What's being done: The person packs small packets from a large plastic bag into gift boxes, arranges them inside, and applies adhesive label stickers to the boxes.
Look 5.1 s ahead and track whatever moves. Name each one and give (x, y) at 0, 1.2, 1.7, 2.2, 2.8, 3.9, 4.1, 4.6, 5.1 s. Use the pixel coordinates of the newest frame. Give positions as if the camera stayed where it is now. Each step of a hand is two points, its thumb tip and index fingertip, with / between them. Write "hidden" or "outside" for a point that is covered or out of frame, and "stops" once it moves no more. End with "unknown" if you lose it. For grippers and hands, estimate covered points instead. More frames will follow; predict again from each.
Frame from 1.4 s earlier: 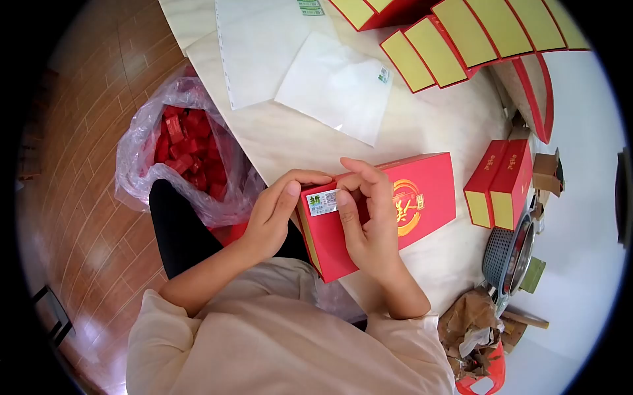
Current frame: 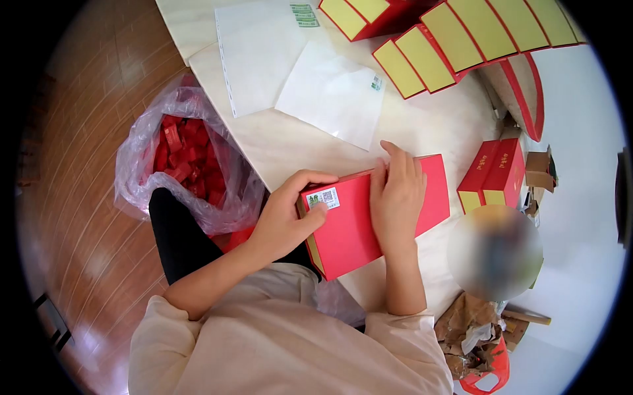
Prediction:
red and gold gift box: (374, 214) (382, 211) (395, 202) (377, 184) stops
green label sticker: (308, 24) (308, 24) (308, 24) (308, 24) (310, 19) (361, 192) (396, 221) (391, 220) (390, 221)
left hand: (328, 199)/(334, 179) (329, 160)/(345, 167) (283, 43)/(282, 19) (290, 43)/(281, 20) (295, 43)/(289, 21) (333, 187)/(349, 187) (365, 221)/(373, 205) (346, 234)/(358, 230) (346, 235)/(356, 230)
right hand: (380, 165)/(385, 146) (333, 282)/(363, 279) (489, 216)/(474, 191) (315, 40)/(328, 21) (304, 22)/(311, 21) (373, 222)/(404, 197) (389, 222)/(396, 210) (387, 219)/(390, 214) (386, 221)/(391, 215)

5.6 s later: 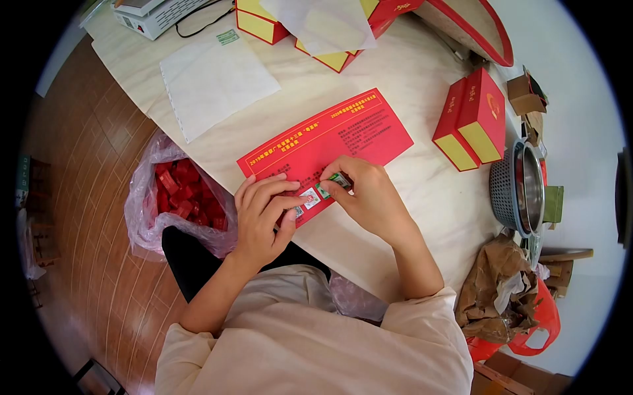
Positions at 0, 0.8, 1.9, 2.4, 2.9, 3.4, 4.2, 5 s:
red and gold gift box: (325, 154) (324, 152) (432, 125) hidden hidden hidden hidden hidden
green label sticker: (333, 185) hidden (477, 171) hidden hidden hidden hidden hidden
red and gold gift box: (482, 115) (482, 115) (482, 115) (482, 115) (482, 115) (482, 115) (476, 112) (354, 183)
left hand: (292, 210)/(299, 201) (350, 225)/(357, 171) (305, 207)/(325, 170) (297, 185)/(301, 163) (296, 179)/(300, 162) (295, 178)/(299, 160) (294, 173)/(299, 154) (266, 182)/(255, 166)
right hand: (328, 184)/(331, 179) (381, 138)/(387, 140) (462, 247)/(454, 195) unknown

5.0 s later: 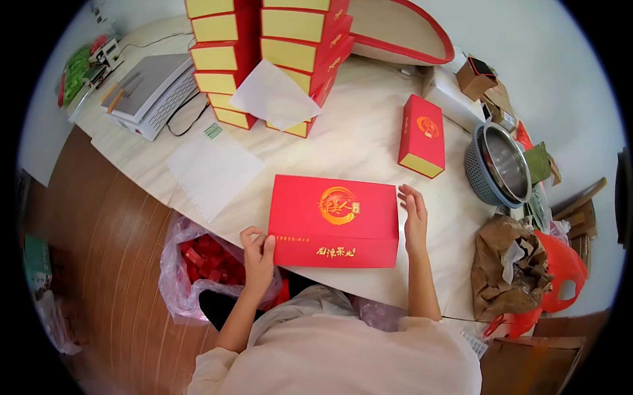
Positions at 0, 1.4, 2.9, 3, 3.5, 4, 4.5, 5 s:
red and gold gift box: (334, 221) (328, 207) (311, 194) stops
bunch of red foil packets: hidden hidden (237, 273) (237, 274) (187, 285) (223, 316) (211, 313) (223, 312)
left hand: (272, 237)/(262, 228) (223, 325)/(211, 320) (207, 361)/(199, 363) (207, 361)/(199, 363) (191, 278)/(178, 280) (226, 313)/(215, 313) (205, 304)/(206, 304) (220, 310)/(205, 312)
right hand: (405, 196)/(403, 185) (363, 238)/(364, 227) (227, 278)/(230, 263) (230, 279)/(235, 274) (204, 281)/(205, 286) (245, 288)/(235, 281) (207, 279)/(210, 280) (209, 294)/(218, 293)

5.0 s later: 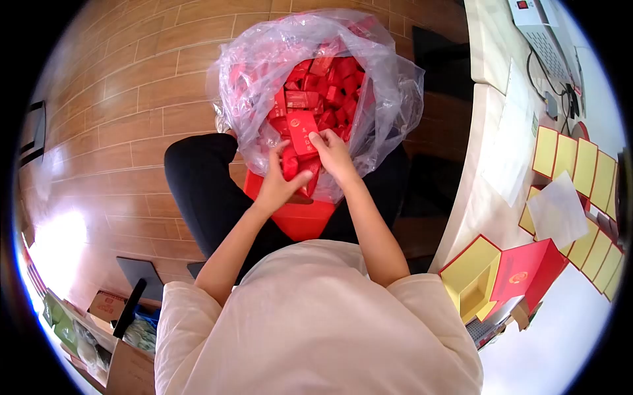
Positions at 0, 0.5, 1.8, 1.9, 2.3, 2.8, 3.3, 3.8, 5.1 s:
bunch of red foil packets: (298, 168) (274, 167) (306, 172) (304, 191) (304, 257) (504, 318) (478, 295) (476, 297) (477, 282)
left hand: (307, 171)/(283, 141) (273, 158)/(282, 158) (316, 171)/(304, 148) (315, 194)/(302, 160) (309, 255)/(300, 224) (514, 322)/(532, 298) (502, 291)/(502, 269) (494, 295)/(503, 276) (452, 246)/(461, 227)
right hand: (312, 132)/(315, 139) (319, 153)/(310, 149) (327, 167)/(331, 153) (325, 181)/(329, 158) (317, 247)/(309, 228) (521, 320)/(527, 300) (502, 289)/(499, 275) (497, 287)/(498, 276) (518, 290)/(515, 286)

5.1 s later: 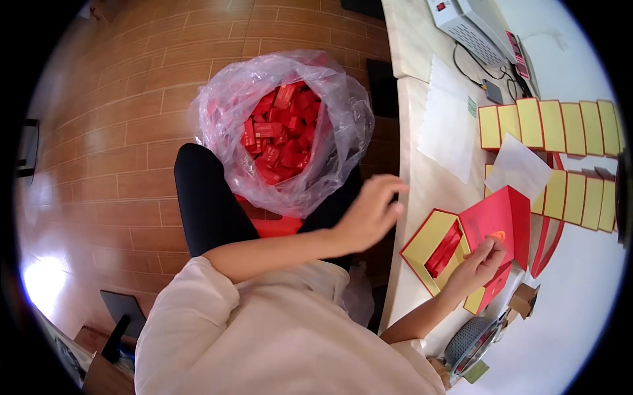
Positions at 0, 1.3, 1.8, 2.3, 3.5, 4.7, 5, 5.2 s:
bunch of red foil packets: hidden hidden hidden (255, 135) (259, 165) (243, 158) (246, 165) (247, 165)
left hand: (399, 206)/(404, 188) (212, 115)/(218, 113) (214, 115)/(220, 114) (213, 114)/(219, 112) (267, 164)/(256, 147) (247, 150)/(229, 153) (253, 151)/(238, 156) (253, 150)/(238, 158)
right hand: (488, 241)/(485, 239) (235, 154)/(237, 149) (225, 147)/(224, 147) (241, 141)/(243, 139) (262, 141)/(261, 145) (250, 158)/(252, 144) (277, 150)/(279, 145) (292, 159)/(293, 148)

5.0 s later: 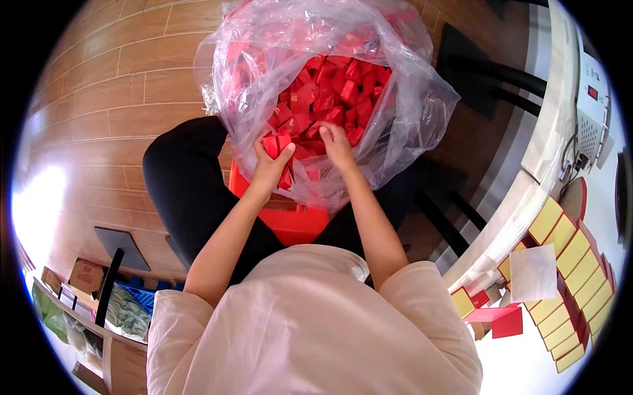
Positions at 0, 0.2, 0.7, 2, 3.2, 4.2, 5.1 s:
red and gold gift box: (483, 314) (483, 314) (483, 314) (483, 314) (466, 336) (496, 302) (496, 302)
bunch of red foil packets: (279, 156) (279, 156) (290, 154) (450, 334) (444, 330) hidden hidden
left hand: (292, 144)/(267, 134) (293, 142)/(267, 136) (298, 138)/(290, 134) (465, 341)/(475, 324) (433, 348)/(453, 321) (287, 65)/(295, 62) (293, 72)/(302, 74)
right hand: (320, 131)/(323, 120) (333, 133)/(337, 119) (354, 131)/(352, 121) (467, 334)/(470, 319) (462, 321)/(462, 311) (335, 115)/(375, 109) (364, 104)/(363, 101)

